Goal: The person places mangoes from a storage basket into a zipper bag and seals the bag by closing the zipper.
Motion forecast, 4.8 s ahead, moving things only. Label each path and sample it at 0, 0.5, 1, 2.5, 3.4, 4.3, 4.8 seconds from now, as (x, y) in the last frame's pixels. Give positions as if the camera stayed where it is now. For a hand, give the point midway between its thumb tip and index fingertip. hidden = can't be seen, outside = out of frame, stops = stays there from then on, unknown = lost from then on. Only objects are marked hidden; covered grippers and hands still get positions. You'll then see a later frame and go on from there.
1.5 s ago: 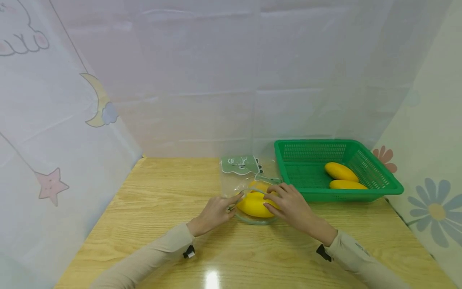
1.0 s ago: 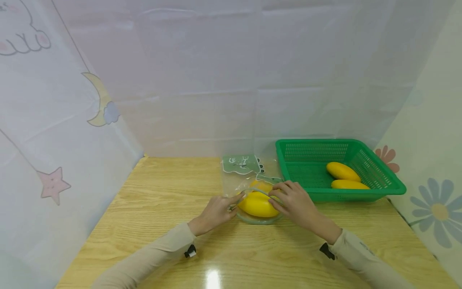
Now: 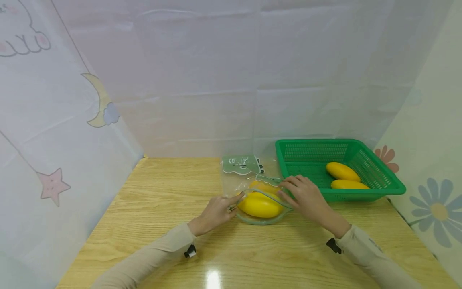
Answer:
right hand: (284, 193) (288, 189) (292, 185) (307, 181) (316, 179) (332, 176) (338, 175)

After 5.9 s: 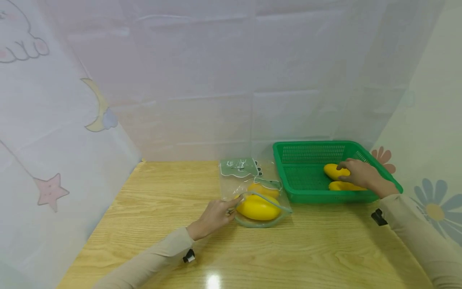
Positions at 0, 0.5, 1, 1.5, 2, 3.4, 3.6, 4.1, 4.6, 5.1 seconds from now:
yellow mango: (346, 187) (346, 187) (346, 187) (346, 187) (346, 186) (343, 186) (343, 185) (343, 183) (341, 180) (339, 177)
right hand: (344, 176) (347, 178) (347, 182) (348, 184) (349, 186) (349, 186) (349, 186) (346, 184) (345, 179) (344, 176)

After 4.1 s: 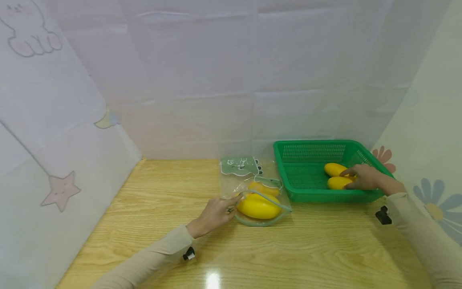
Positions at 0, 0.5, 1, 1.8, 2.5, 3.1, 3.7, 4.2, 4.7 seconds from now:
yellow mango: (344, 183) (343, 179) (341, 177) (337, 174) (333, 172) (330, 171) (326, 169) (323, 168) (320, 168)
right hand: (347, 184) (346, 178) (345, 175) (341, 172) (338, 170) (335, 170) (332, 168) (329, 167) (327, 168)

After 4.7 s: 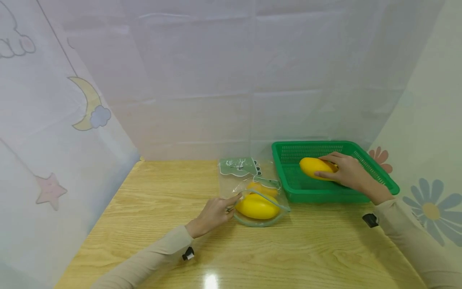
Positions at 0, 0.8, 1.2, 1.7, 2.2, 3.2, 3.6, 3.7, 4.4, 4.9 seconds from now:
yellow mango: (318, 169) (310, 173) (307, 174) (303, 177) (295, 184) (279, 197) (276, 202) (274, 205) (265, 214) (259, 219)
right hand: (324, 168) (317, 173) (314, 174) (309, 178) (302, 186) (285, 200) (280, 204) (278, 206) (269, 215) (262, 219)

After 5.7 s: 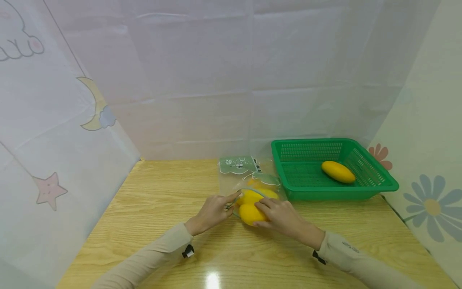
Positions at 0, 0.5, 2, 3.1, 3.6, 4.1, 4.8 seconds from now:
right hand: (259, 216) (259, 213) (257, 210) (263, 207) (267, 201) (273, 195) (286, 183)

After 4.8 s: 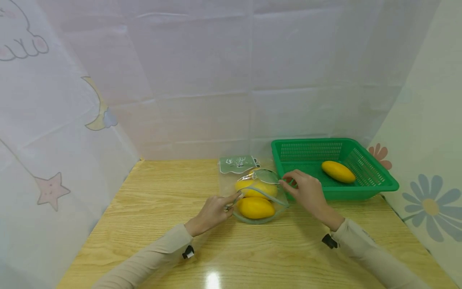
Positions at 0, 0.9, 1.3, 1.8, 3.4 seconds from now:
right hand: (287, 183) (301, 174) (304, 172) (312, 169) (335, 163)

